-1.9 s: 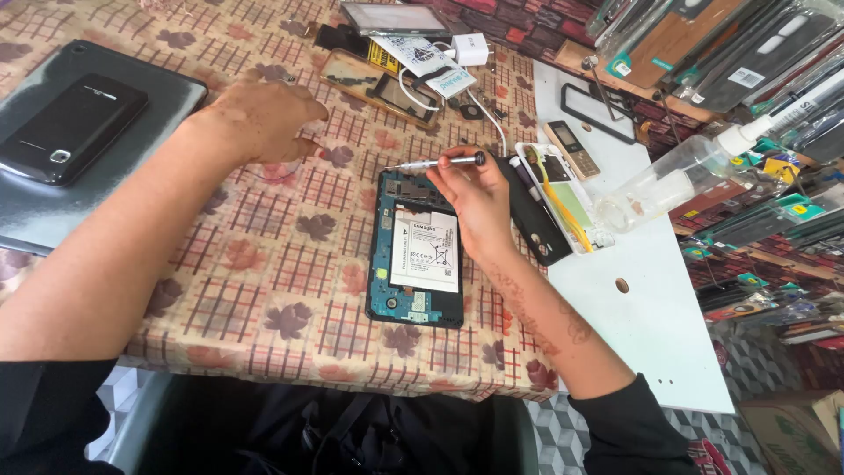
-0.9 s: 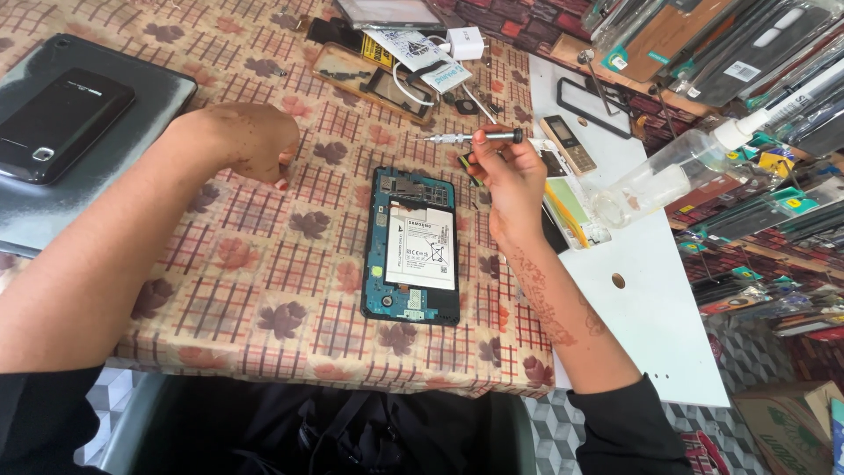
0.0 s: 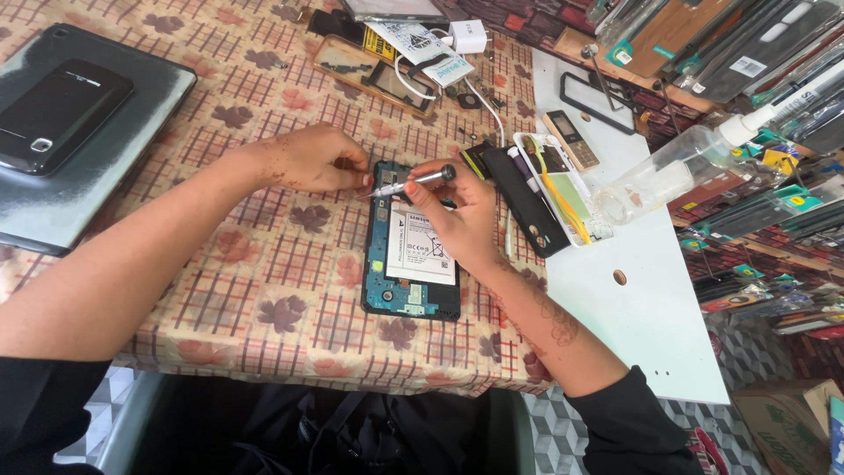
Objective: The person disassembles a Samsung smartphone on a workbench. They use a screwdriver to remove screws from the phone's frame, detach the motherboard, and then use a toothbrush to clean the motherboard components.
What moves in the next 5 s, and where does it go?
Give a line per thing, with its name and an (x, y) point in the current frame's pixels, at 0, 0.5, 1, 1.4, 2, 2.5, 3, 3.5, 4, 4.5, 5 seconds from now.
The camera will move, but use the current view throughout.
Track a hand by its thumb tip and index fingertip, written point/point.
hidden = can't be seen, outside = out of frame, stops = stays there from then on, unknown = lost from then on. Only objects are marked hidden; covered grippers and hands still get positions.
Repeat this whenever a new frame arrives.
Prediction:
silver precision screwdriver: (410, 183) (405, 189) (409, 187) (413, 188) (455, 238) (449, 254) (445, 255) (453, 274) (427, 275) (445, 277) (444, 273)
left hand: (365, 186)/(358, 185) (363, 190)/(359, 187) (365, 194)/(357, 187) (366, 194)/(355, 190) (408, 283)/(444, 186) (393, 301)/(437, 195) (394, 302)/(433, 198) (394, 301)/(436, 199) (395, 302)/(435, 201) (397, 305)/(446, 207) (409, 321)/(455, 245)
right hand: (410, 188)/(415, 178) (402, 196)/(407, 183) (406, 193)/(411, 180) (415, 189)/(417, 180) (456, 246)/(457, 229) (453, 266)/(448, 244) (450, 265)/(444, 244) (458, 290)/(461, 269) (419, 308)/(433, 255) (441, 293)/(464, 244) (430, 300)/(463, 237)

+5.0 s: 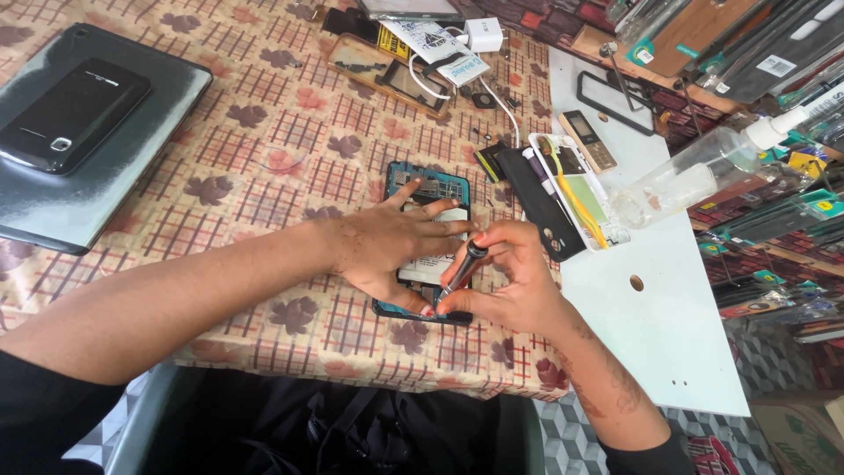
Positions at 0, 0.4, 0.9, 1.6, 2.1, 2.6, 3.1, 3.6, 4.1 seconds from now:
silver precision screwdriver: (458, 274) (457, 276) (461, 293) (462, 258) (503, 216) (495, 209) (488, 219) (488, 207) (498, 218)
left hand: (421, 322)/(467, 245) (422, 316)/(458, 250) (425, 318)/(467, 249) (427, 313)/(471, 252) (437, 294)/(470, 233) (404, 205)/(405, 139) (407, 209)/(406, 135) (413, 200)/(413, 146) (385, 190)/(417, 177)
right hand: (442, 301)/(478, 239) (450, 301)/(478, 250) (469, 297)/(462, 299) (468, 282)/(499, 236) (513, 206)/(537, 166) (504, 202)/(531, 162) (495, 204)/(510, 168) (491, 222)/(491, 186) (486, 213)/(486, 190)

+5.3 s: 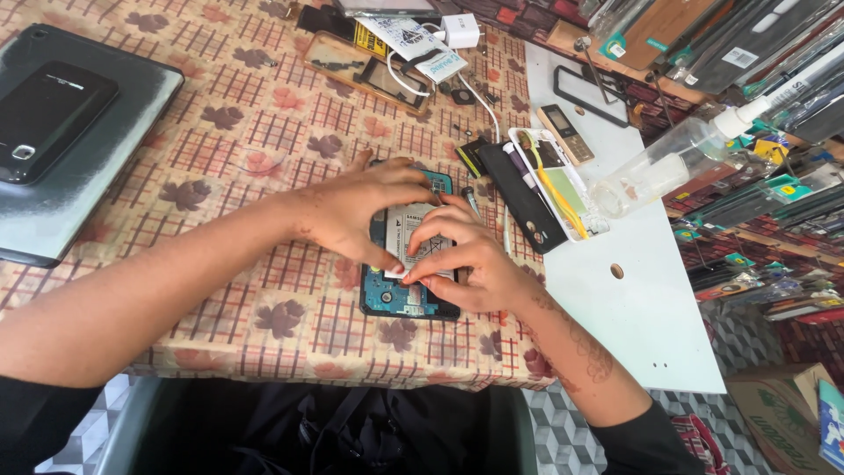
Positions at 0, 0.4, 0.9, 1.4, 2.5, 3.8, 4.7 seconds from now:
left hand: (383, 276)/(434, 199) (387, 294)/(438, 206) (387, 294)/(437, 208) (389, 295)/(436, 196) (393, 286)/(432, 200) (383, 287)/(428, 198) (385, 296)/(429, 202)

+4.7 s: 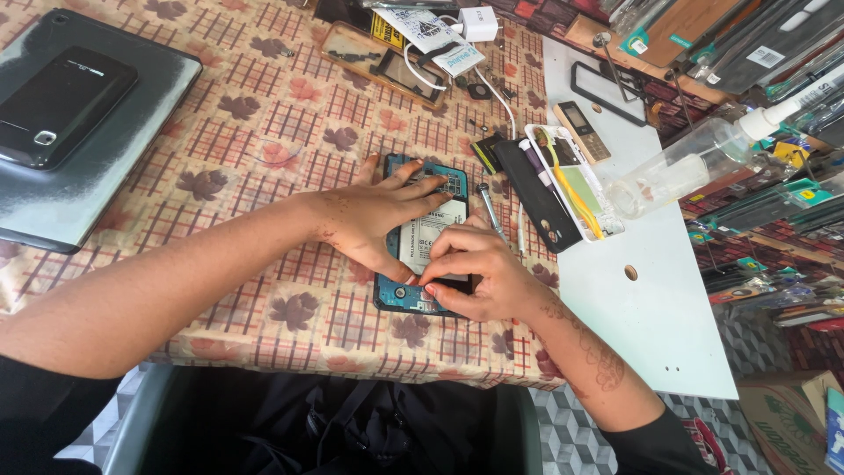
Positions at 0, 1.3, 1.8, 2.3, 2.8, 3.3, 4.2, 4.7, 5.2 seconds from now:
left hand: (397, 291)/(443, 197) (397, 285)/(436, 194) (403, 284)/(437, 187) (402, 284)/(438, 188) (398, 288)/(435, 178) (383, 240)/(387, 136) (386, 241)/(390, 153) stops
right hand: (434, 292)/(426, 283) (432, 294)/(430, 285) (433, 310)/(446, 305) (454, 275)/(434, 269) (459, 225)/(445, 219) (424, 230)/(411, 202) (410, 205)/(408, 194) stops

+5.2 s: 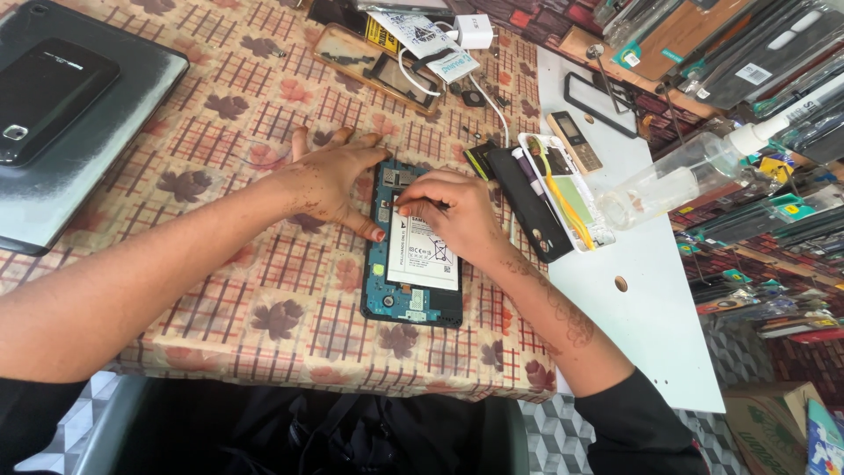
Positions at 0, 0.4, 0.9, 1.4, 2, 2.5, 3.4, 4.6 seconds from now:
small circuit board with metal card slots: (404, 178) (404, 178) (411, 184) (414, 184) (413, 184) (414, 183) (412, 188) (421, 181)
left hand: (375, 250)/(380, 151) (374, 239)/(395, 170) (373, 200)/(391, 201) (385, 200)/(403, 208) (372, 198)/(390, 210) (383, 197)/(393, 207) (373, 197)/(402, 189) (379, 190)/(408, 196)
right hand: (406, 209)/(402, 200) (405, 209)/(416, 190) (400, 210)/(427, 188) (398, 211)/(424, 191) (397, 215)/(424, 193) (397, 215)/(423, 197) (447, 187)/(422, 183) (453, 180)/(434, 180)

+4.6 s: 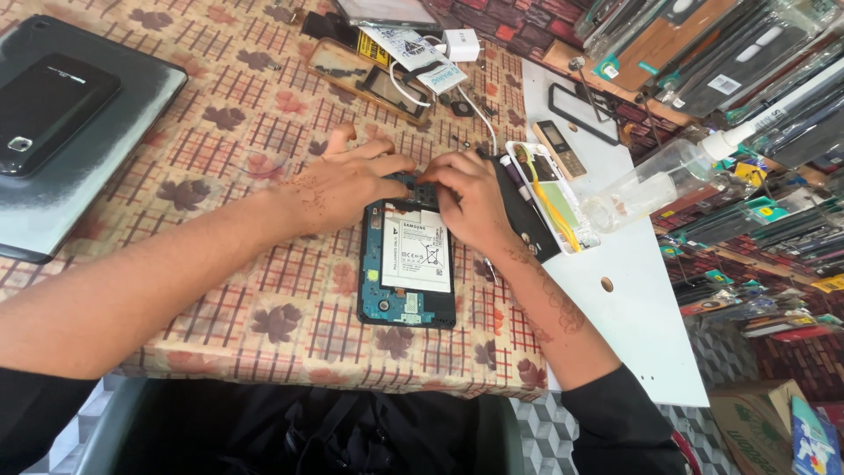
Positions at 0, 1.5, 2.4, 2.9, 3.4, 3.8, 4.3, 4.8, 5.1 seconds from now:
silver precision screwdriver: hidden hidden hidden hidden (474, 239) (469, 232) (459, 166) (477, 152) (469, 154)
left hand: (371, 198)/(399, 203) (375, 197)/(387, 201) (359, 271)/(386, 148) (360, 272)/(391, 149) (357, 274)/(406, 194) (361, 273)/(408, 200) (358, 275)/(408, 191) (355, 276)/(409, 197) (356, 277)/(409, 199)
right hand: (443, 187)/(424, 187) (441, 202)/(426, 205) (434, 204)/(427, 203) (425, 181)/(421, 172) (457, 232)/(473, 199) (462, 227)/(457, 177) (461, 168)/(474, 141) (458, 162)/(521, 116) (451, 166)/(505, 116)

